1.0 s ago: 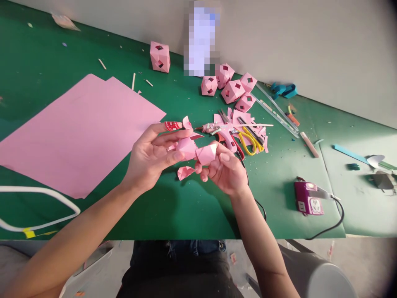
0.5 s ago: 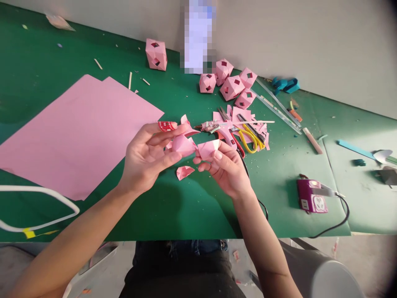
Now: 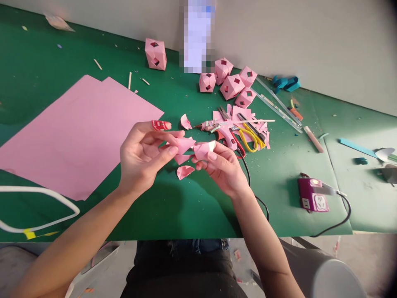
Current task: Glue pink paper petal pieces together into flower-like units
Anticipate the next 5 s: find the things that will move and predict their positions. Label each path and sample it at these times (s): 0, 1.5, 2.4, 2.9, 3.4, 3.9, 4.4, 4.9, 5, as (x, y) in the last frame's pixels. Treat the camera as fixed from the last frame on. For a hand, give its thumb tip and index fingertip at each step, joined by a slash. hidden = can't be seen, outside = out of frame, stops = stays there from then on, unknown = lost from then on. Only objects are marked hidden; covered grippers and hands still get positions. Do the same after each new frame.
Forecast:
pink paper petal unit: (183, 147) (183, 149) (183, 156) (184, 158) (182, 162) (185, 161) (179, 145) (170, 159) (174, 162)
single pink paper petal: (204, 150) (205, 151) (203, 157) (201, 158) (209, 160) (202, 161) (198, 158) (207, 162) (204, 165)
left hand: (180, 152)/(168, 127) (187, 162)/(180, 131) (187, 170)/(182, 136) (188, 173)/(183, 138) (184, 171)/(182, 136) (190, 179)/(189, 134) (180, 155)/(181, 123) (189, 177)/(185, 128) (192, 180)/(189, 130)
right hand: (207, 152)/(201, 152) (207, 151)/(205, 158) (205, 159)/(201, 163) (205, 162)/(199, 163) (217, 159)/(214, 166) (201, 168)/(199, 168) (197, 164)/(191, 159) (209, 166)/(202, 167) (204, 171)/(200, 171)

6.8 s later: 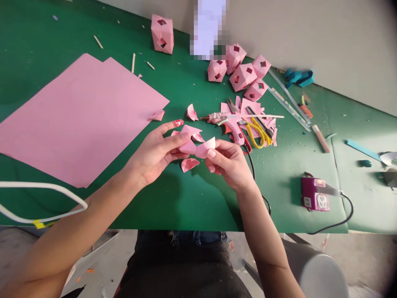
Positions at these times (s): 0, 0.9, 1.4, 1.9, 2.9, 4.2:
pink paper petal unit: (189, 140) (194, 138) (195, 140) (194, 137) (185, 130) (182, 83)
single pink paper petal: (205, 148) (208, 145) (211, 145) (210, 143) (199, 141) (186, 92)
left hand: (193, 131)/(187, 126) (196, 140)/(191, 126) (197, 143)/(192, 125) (196, 144)/(189, 122) (196, 140)/(185, 114) (166, 111)/(157, 100)
right hand: (206, 149)/(205, 156) (214, 143)/(209, 154) (218, 142)/(214, 156) (220, 140)/(208, 150) (197, 152)/(202, 134) (191, 111)/(183, 112)

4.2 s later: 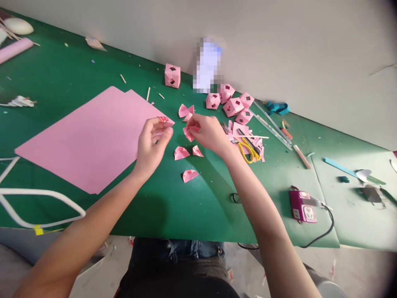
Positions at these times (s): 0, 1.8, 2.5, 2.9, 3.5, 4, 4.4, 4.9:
folded pink paper petal piece: (181, 153) (183, 149) (187, 156) (187, 156) (188, 153) (189, 155) (189, 155) (187, 152)
left hand: (175, 131)/(168, 123) (183, 147)/(179, 133) (190, 154)/(191, 142) (189, 154)/(191, 141) (187, 150)/(186, 138) (188, 151)/(188, 142) (190, 154)/(192, 143) (188, 150)/(182, 136)

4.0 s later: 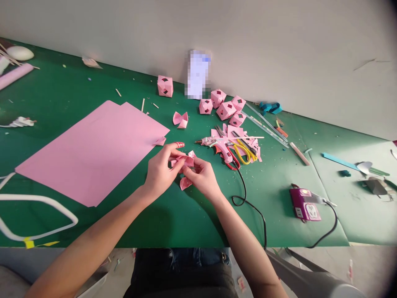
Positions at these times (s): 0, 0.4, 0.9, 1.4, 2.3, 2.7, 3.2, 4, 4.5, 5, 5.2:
left hand: (182, 157)/(182, 148) (185, 159)/(186, 148) (183, 156)/(176, 143) (185, 162)/(183, 144) (185, 158)/(182, 145) (186, 161)/(186, 149) (184, 158)/(185, 153) (184, 153)/(180, 144) (191, 164)/(186, 144) stops
right hand: (180, 166)/(182, 168) (179, 166)/(184, 170) (179, 165)/(181, 166) (189, 161)/(187, 161) (187, 159)/(189, 156) (190, 157)/(191, 161) (194, 162)/(188, 163) (197, 161)/(190, 159) (194, 160)/(194, 164) stops

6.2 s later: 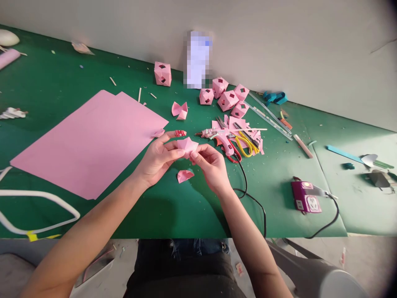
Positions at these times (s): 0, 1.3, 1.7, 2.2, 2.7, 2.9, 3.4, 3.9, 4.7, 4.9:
folded pink paper petal piece: (187, 147) (186, 149) (187, 152) (189, 151) (187, 149) (183, 152) (183, 152) (185, 153) (180, 149) (178, 148)
left hand: (188, 151)/(183, 136) (189, 152)/(183, 139) (190, 158)/(184, 138) (190, 156)/(186, 138) (190, 150)/(183, 138) (183, 151)/(178, 138) (180, 151)/(179, 137) (189, 150)/(179, 139) (180, 147)/(174, 139) (175, 147)/(172, 138)
right hand: (191, 152)/(193, 155) (190, 154)/(192, 159) (193, 151)/(192, 158) (189, 156)/(192, 157) (190, 157)/(186, 158) (186, 158)/(182, 159) (191, 152)/(189, 150) (190, 149)/(189, 154) (217, 138)/(226, 139) (216, 140)/(226, 140)

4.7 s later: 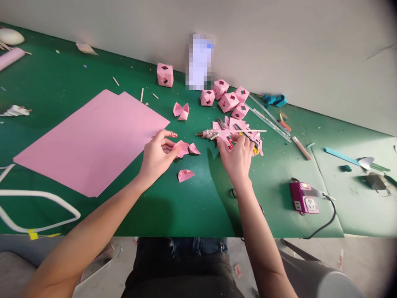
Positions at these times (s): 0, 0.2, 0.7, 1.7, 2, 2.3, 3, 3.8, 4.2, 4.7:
folded pink paper petal piece: (181, 149) (179, 148) (177, 148) (177, 148) (177, 148) (176, 147) (178, 148) (182, 151) (183, 151) (187, 155)
pink hot glue gun: (220, 136) (221, 136) (215, 136) (212, 137) (212, 137) (215, 138) (212, 138) (219, 133) stops
left hand: (181, 147)/(176, 140) (176, 147)/(173, 138) (176, 146)/(172, 136) (175, 145)/(172, 135) (174, 145)/(171, 135) (172, 143)/(169, 133) (176, 146)/(172, 136) (179, 150)/(177, 139) (182, 149)/(178, 139) (187, 153)/(183, 141)
right hand: (218, 139)/(227, 140) (217, 141)/(226, 141) (207, 146)/(219, 141) (210, 148)/(218, 143) (210, 149)/(218, 143) (213, 148)/(220, 143) (211, 149)/(218, 144) (215, 140)/(222, 139) (213, 139)/(221, 137) (193, 150)/(192, 155)

